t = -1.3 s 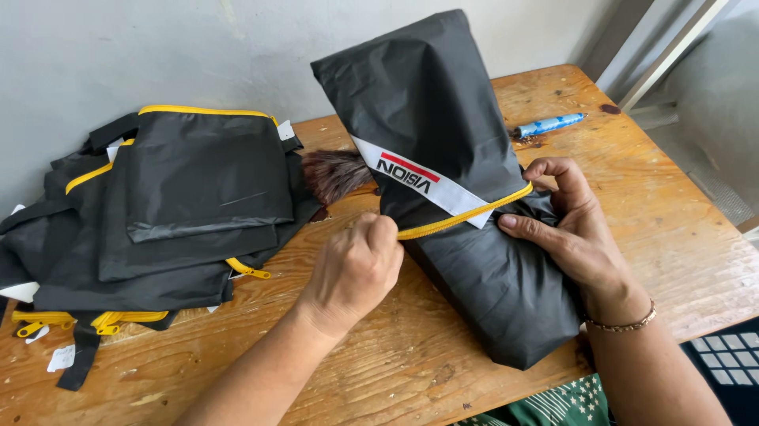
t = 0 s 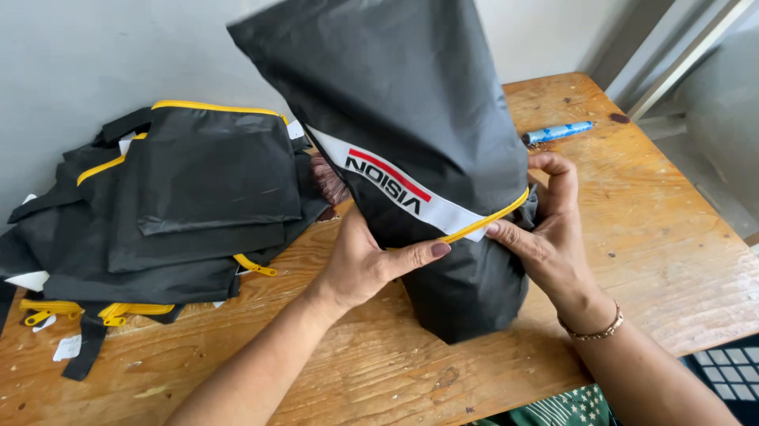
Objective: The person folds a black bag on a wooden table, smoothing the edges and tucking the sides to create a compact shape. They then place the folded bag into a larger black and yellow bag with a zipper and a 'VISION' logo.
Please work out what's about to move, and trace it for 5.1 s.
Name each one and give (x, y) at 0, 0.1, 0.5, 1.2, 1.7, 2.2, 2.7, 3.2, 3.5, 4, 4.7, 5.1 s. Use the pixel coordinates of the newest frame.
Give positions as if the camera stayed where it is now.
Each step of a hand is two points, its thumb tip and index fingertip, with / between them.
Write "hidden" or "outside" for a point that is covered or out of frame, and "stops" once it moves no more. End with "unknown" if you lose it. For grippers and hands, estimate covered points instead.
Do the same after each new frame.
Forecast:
black VISION bag with yellow zipper: (397, 112) (392, 103) (393, 80) (413, 92) (422, 104) (430, 97) (461, 79) (463, 93) (465, 86) (451, 96) (464, 99) (460, 83)
folded black bag: (465, 284) (450, 272) (389, 259) (409, 267) (412, 266) (429, 242) (425, 239) (435, 248) (438, 244) (420, 253) (438, 243) (429, 238)
left hand: (445, 247)/(432, 201) (434, 240)/(422, 200) (384, 231)/(375, 175) (393, 254)/(384, 199) (388, 268)/(370, 184) (412, 237)/(402, 190) (423, 234)/(383, 154) (429, 232)/(387, 178) (443, 241)/(389, 175) (422, 228)/(393, 166) (429, 220)/(392, 183) (419, 233)/(390, 165)
right hand: (487, 228)/(527, 167) (480, 226)/(513, 145) (426, 250)/(411, 170) (462, 234)/(449, 189) (437, 240)/(423, 194) (453, 220)/(455, 194) (441, 235)/(440, 184) (478, 241)/(461, 194) (476, 229)/(460, 159) (449, 229)/(441, 189) (458, 232)/(458, 158) (463, 243)/(445, 167)

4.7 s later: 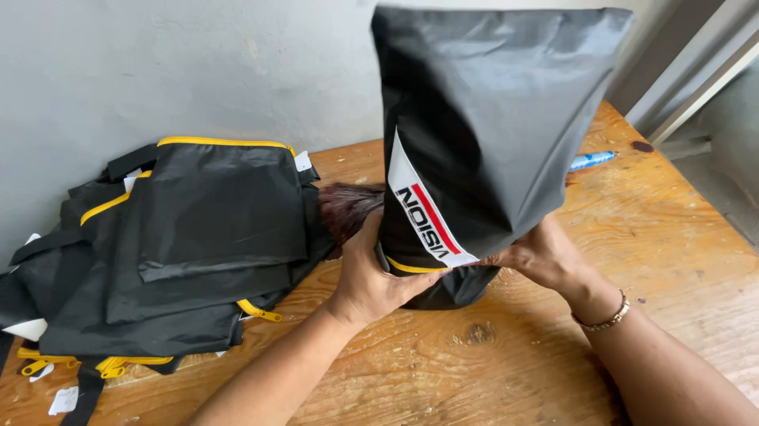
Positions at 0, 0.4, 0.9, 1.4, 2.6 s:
black VISION bag with yellow zipper: (480, 136) (476, 119) (420, 183) (415, 186) (413, 171)
folded black bag: (453, 288) (444, 282) (452, 298) (452, 291) (438, 274)
left hand: (443, 264)/(404, 225) (432, 280)/(402, 205) (448, 275)/(378, 233) (442, 359)/(395, 240) (416, 315)/(384, 243)
right hand: (474, 274)/(474, 193) (480, 288)/(460, 204) (465, 272)/(470, 236) (475, 350)/(449, 227) (470, 315)/(460, 206)

